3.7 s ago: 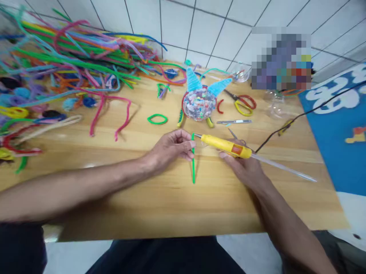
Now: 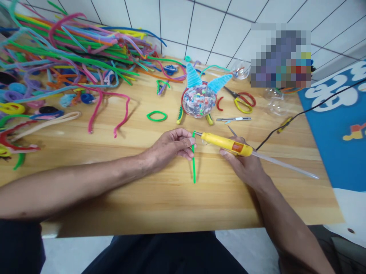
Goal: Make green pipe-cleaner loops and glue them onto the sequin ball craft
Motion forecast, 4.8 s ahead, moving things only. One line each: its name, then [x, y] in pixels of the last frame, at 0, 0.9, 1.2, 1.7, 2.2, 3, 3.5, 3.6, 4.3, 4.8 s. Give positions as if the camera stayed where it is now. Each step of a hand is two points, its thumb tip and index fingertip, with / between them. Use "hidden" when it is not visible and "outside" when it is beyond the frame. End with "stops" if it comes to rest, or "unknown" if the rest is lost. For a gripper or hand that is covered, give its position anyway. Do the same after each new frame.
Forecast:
yellow hot glue gun: [233, 145] [235, 145] [237, 143] [264, 133] [283, 127] stops
green pipe cleaner: [193, 158] [193, 157] [193, 157] [195, 160] [195, 161] [210, 156] [208, 143] [206, 144] [205, 148] [199, 148]
left hand: [202, 143]/[191, 141] [202, 143]/[191, 142] [202, 144]/[192, 141] [204, 147]/[192, 140] [205, 149]/[192, 142] [202, 141]/[192, 139] [202, 138]/[191, 140] [202, 139]/[192, 140] [199, 135]/[193, 135] [201, 140]/[195, 140]

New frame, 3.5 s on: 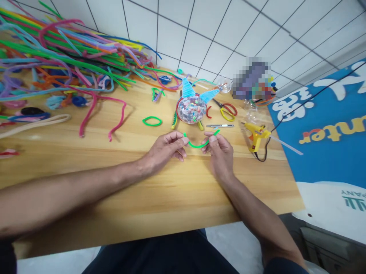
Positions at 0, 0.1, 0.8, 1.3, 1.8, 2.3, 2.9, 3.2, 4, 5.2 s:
green pipe cleaner: [200, 146] [199, 147] [198, 151] [193, 151] [191, 150] [191, 152] stops
left hand: [196, 141]/[185, 144] [196, 142]/[186, 144] [194, 139]/[187, 139] [195, 144]/[189, 143] [197, 144]/[188, 145] [198, 147]/[189, 145] [199, 148]/[189, 146] [198, 148]/[189, 146] [199, 150]/[189, 146] [200, 152]/[190, 148]
right hand: [208, 135]/[203, 136] [207, 136]/[200, 138] [204, 139]/[202, 137] [197, 143]/[195, 143] [194, 146]/[190, 147] [194, 147]/[190, 149] [196, 148]/[192, 150] stops

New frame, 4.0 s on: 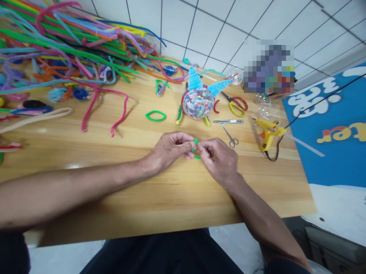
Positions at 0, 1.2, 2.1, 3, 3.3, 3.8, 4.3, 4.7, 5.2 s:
green pipe cleaner: [197, 151] [197, 152] [196, 152] [197, 152] [197, 153] [200, 153] [204, 153] [205, 153] [201, 142]
left hand: [205, 148]/[194, 143] [206, 150]/[195, 145] [201, 149]/[195, 144] [204, 151]/[195, 146] [204, 146]/[195, 148] [202, 146]/[196, 148] [200, 149]/[196, 151] [199, 150]/[194, 153] [195, 138]/[189, 144]

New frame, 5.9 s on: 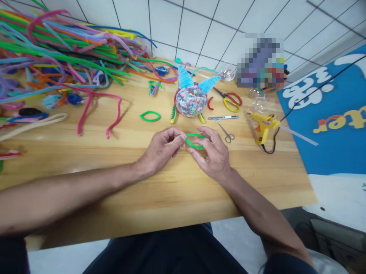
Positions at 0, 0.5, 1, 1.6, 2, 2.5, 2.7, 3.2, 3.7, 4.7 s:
right hand: [191, 146]/[190, 142] [195, 145]/[191, 148] [197, 143]/[197, 135] [196, 141]/[193, 146] [188, 146]/[192, 149] [195, 141]/[192, 144] [195, 141]/[193, 146] [198, 138]/[195, 140] [203, 140]/[196, 140] [202, 138]/[196, 142]

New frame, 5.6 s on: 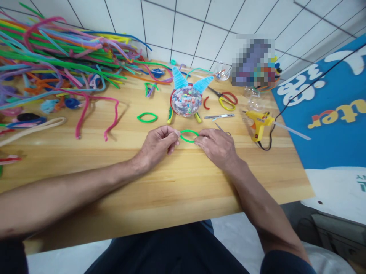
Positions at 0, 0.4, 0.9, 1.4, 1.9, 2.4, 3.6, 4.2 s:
right hand: [197, 139]/[193, 141] [198, 139]/[193, 142] [198, 139]/[194, 143] [197, 138]/[197, 136] [198, 136]/[201, 145] [198, 134]/[202, 144] [187, 144]/[184, 130] [188, 143]/[189, 129]

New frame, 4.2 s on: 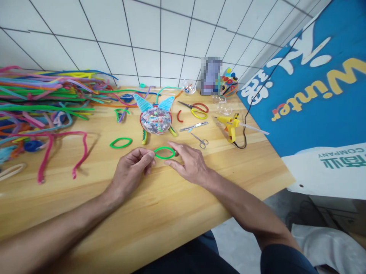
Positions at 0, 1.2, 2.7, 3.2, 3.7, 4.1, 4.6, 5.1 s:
green pipe cleaner: [165, 153] [164, 155] [168, 164] [168, 157] [168, 153] [169, 154] stops
right hand: [165, 159]/[165, 146] [170, 152]/[174, 160] [175, 164]/[176, 166] [170, 163]/[171, 152] [168, 159]/[163, 145] [170, 160]/[166, 143] [179, 154]/[176, 145] [178, 157]/[174, 159]

